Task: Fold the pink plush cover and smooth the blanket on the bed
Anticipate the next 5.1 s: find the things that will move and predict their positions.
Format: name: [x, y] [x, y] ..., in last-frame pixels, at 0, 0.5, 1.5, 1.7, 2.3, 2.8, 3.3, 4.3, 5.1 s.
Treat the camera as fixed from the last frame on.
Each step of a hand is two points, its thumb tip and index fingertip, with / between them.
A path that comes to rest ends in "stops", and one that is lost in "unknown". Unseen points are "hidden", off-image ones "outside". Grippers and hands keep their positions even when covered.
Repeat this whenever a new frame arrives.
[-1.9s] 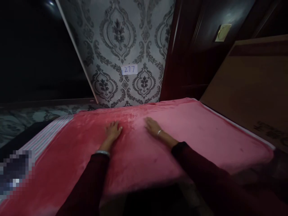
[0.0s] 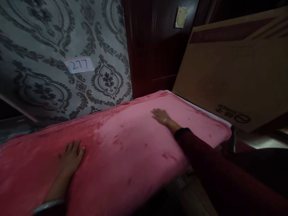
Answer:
left hand: [82, 146]/[79, 141] [83, 145]/[81, 141] [110, 187]/[109, 168] [111, 188]/[110, 169] [117, 191]/[113, 170] [119, 196]/[117, 174] outside/[114, 190] [117, 199]/[111, 177] [114, 191]/[108, 171]
right hand: [154, 118]/[152, 113] [195, 119]/[197, 115] [212, 129]/[213, 122] [210, 129]/[211, 125] [199, 142]/[195, 135] [163, 165]/[156, 154] [165, 165]/[158, 153] stops

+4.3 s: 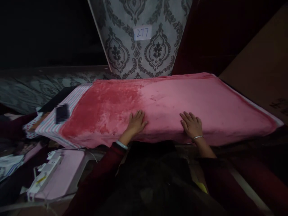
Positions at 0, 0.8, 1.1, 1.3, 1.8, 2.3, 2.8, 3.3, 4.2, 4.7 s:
left hand: [146, 121]/[144, 113] [145, 117]/[143, 109] [144, 118]/[142, 110] [144, 118]/[142, 110] [144, 118]/[143, 110] [143, 117]/[141, 110] [143, 117]/[142, 110] [141, 121]/[142, 113] [150, 133]/[155, 128] [113, 121]/[109, 115]
right hand: [182, 120]/[179, 114] [182, 120]/[179, 114] [171, 113]/[171, 106] [149, 112]/[148, 103] [154, 111]/[156, 104] [156, 106]/[159, 100] [162, 113]/[164, 106] [154, 118]/[154, 110] stops

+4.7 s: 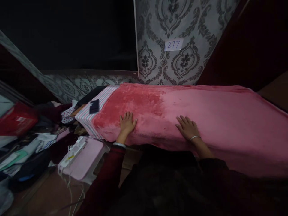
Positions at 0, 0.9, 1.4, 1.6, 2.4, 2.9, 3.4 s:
left hand: [135, 119]/[132, 113] [156, 119]/[155, 112] [175, 137]/[178, 128] [157, 113]/[159, 110] unknown
right hand: [176, 124]/[176, 118] [176, 124]/[176, 118] [177, 124]/[176, 118] [176, 124]/[175, 118] [162, 119]/[160, 112] [164, 119]/[162, 113] [189, 121]/[190, 116]

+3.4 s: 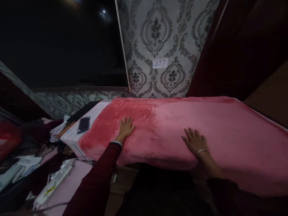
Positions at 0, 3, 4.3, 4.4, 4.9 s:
left hand: [134, 125]/[132, 118] [96, 123]/[97, 121] [82, 114]/[84, 110] [81, 113]/[82, 109] [81, 111]/[82, 107]
right hand: [183, 136]/[184, 130] [185, 138]/[185, 132] [152, 133]/[153, 123] [150, 133]/[151, 122] [154, 128]/[153, 129]

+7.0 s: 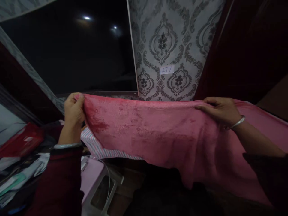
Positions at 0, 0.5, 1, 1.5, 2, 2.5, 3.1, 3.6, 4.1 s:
pink plush blanket: [189, 138] [185, 139] [181, 137] [183, 136] [194, 128] [215, 132] [198, 132] [203, 127] [185, 119]
left hand: [85, 96]/[82, 97] [99, 99]/[98, 100] unknown
right hand: [194, 105]/[200, 110] [185, 110]/[196, 115] [176, 114]/[186, 118] [179, 117]/[189, 120] [220, 86]/[225, 90] [253, 83]/[255, 85] [201, 98]/[204, 98] unknown

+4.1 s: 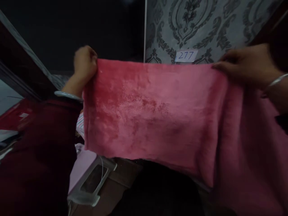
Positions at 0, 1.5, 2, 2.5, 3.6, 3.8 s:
pink plush blanket: [194, 123] [174, 124] [176, 128] hidden [188, 130] [187, 129]
left hand: [96, 60]/[98, 59] [121, 95]/[121, 97] [124, 100]/[122, 99] unknown
right hand: [201, 69]/[206, 70] [181, 97]/[181, 99] [179, 103]/[180, 103] [176, 146]/[171, 142] [183, 136]/[183, 137] [185, 137]/[183, 136]

